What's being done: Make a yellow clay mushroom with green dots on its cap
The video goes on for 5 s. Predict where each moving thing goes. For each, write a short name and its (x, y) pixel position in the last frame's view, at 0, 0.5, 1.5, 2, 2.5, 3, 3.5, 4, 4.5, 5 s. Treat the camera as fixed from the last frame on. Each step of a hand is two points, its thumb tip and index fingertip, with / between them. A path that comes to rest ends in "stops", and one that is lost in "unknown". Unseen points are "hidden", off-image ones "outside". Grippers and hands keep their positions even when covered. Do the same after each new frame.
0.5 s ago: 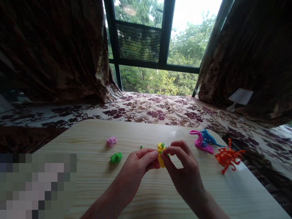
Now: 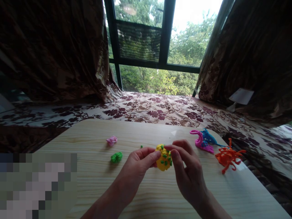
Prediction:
yellow clay mushroom cap with green dots: (163, 158) (161, 151) (127, 133) (127, 138) (157, 156) (158, 157) (160, 158) (161, 158) stops
tiny green clay dot: (141, 147) (141, 147) (141, 147) (147, 147) (154, 149) (163, 150) (163, 151) (163, 149) (167, 150) hidden
left hand: (160, 152)/(165, 153) (156, 149)/(161, 145) (120, 131)/(122, 129) (121, 134)/(123, 133) (155, 148)/(159, 149) (157, 149)/(161, 148) (158, 149)/(162, 149) (157, 149)/(162, 148) (159, 151)/(166, 149) (157, 149)/(164, 148)
right hand: (175, 154)/(166, 149) (176, 146)/(171, 139) (145, 157)/(141, 157) (142, 165)/(142, 171) (172, 155)/(168, 154) (169, 156)/(166, 155) (169, 154)/(167, 159) (172, 150)/(169, 162) (171, 153)/(168, 158) (171, 151)/(166, 153)

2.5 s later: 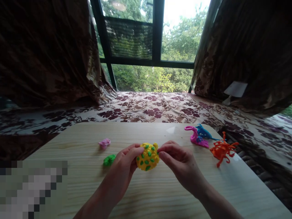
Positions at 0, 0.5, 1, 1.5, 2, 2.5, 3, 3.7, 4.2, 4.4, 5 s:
yellow clay mushroom cap with green dots: (147, 157) (148, 158) (150, 158) (150, 158) (153, 158) (151, 156) (150, 161) (153, 164) (150, 167) (148, 169) (148, 171)
tiny green clay dot: (146, 148) (155, 149) (155, 150) (155, 149) (158, 150) hidden hidden hidden hidden hidden hidden
left hand: (145, 148)/(149, 149) (146, 150)/(151, 148) (148, 149)/(152, 149) (146, 150)/(152, 148) (148, 151)/(156, 149) (146, 150)/(154, 147) (147, 152)/(154, 151) (151, 157)/(157, 157) (151, 160)/(157, 162) (150, 160)/(155, 165) (150, 162)/(155, 170)
right hand: (162, 154)/(158, 154) (159, 156)/(156, 155) (159, 154)/(158, 159) (161, 150)/(159, 162) (161, 153)/(158, 158) (161, 151)/(157, 152) (159, 153)/(158, 156) (158, 156)/(157, 158) (156, 159)/(153, 162) (154, 163)/(150, 164) (154, 166)/(153, 169)

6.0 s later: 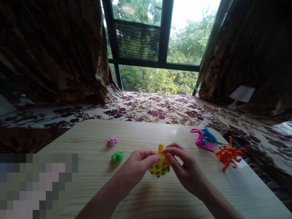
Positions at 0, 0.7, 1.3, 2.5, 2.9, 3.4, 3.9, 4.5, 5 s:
yellow clay mushroom cap with green dots: (159, 167) (161, 165) (159, 159) (161, 137) (164, 146) stops
yellow clay mushroom stem: (161, 148) (161, 148) (161, 148) (161, 148) (163, 159) stops
left hand: (161, 155)/(168, 157) (161, 154)/(165, 149) (154, 148)/(159, 147) (157, 132)/(160, 135) (161, 140)/(161, 147) (160, 137)/(162, 143) (159, 139)/(163, 141) (157, 138)/(160, 143) (159, 140)/(161, 143)
right hand: (169, 155)/(162, 156) (167, 155)/(163, 155) (169, 155)/(163, 152) (169, 156)/(167, 145) (167, 157)/(165, 151) (168, 156)/(165, 150) (168, 156)/(165, 151) (168, 156)/(165, 150) (164, 154)/(162, 150)

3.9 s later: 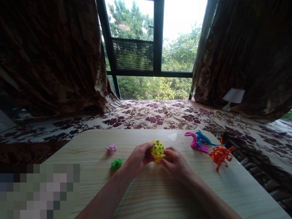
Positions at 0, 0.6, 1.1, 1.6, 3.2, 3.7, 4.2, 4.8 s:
yellow clay mushroom cap with green dots: (157, 149) (158, 148) (159, 149) (159, 149) (184, 141) (188, 141) (188, 142) (190, 135)
yellow clay mushroom stem: (158, 160) (158, 159) (157, 160) (158, 159) (184, 149) stops
left hand: (154, 144)/(158, 145) (152, 143)/(155, 148) (154, 145)/(157, 148) (153, 145)/(155, 151) (186, 150)/(183, 145) (185, 150)/(185, 146) (185, 140)/(181, 139) (186, 137)/(184, 133)
right hand: (164, 159)/(161, 155) (164, 160)/(161, 154) (160, 158)/(158, 155) (165, 159)/(161, 154) (213, 193)/(204, 186) (211, 192)/(202, 187) (212, 195)/(203, 189) (215, 193)/(206, 187)

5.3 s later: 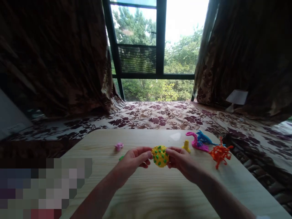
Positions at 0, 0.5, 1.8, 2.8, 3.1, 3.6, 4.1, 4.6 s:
yellow clay mushroom cap with green dots: (160, 156) (154, 170) stops
green clay lump: (121, 158) (131, 155) (158, 157) (128, 154) stops
small green clay piece: hidden hidden hidden (163, 150) (166, 153) (162, 205) outside outside
left hand: (149, 153)/(153, 150) (133, 157)/(136, 150) (156, 151)/(161, 150) (146, 148)/(151, 148) (152, 159)/(157, 157) (159, 210)/(165, 200) outside outside
right hand: (167, 152)/(164, 156) (161, 152)/(158, 149) (162, 150)/(162, 150) (163, 152)/(160, 147) (168, 156)/(165, 154) (164, 213)/(159, 201) outside/(163, 213) outside/(164, 217)

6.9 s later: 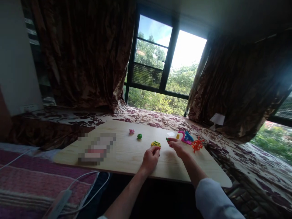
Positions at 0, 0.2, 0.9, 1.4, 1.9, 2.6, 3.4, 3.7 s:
small green clay piece: (167, 139) (163, 151) (166, 153) (165, 153) hidden hidden hidden hidden
left hand: (159, 150)/(162, 149) (161, 150)/(163, 150) (166, 154)/(167, 153) (165, 154)/(165, 157) (165, 155)/(165, 153) (165, 154)/(166, 156) (166, 155)/(168, 154) (166, 157)/(168, 156)
right hand: (168, 139)/(167, 138) (165, 152)/(163, 151) (168, 155)/(166, 151) (167, 155)/(164, 152) (167, 156)/(164, 153) (167, 156)/(164, 154) (167, 156)/(165, 152) (169, 156)/(166, 155)

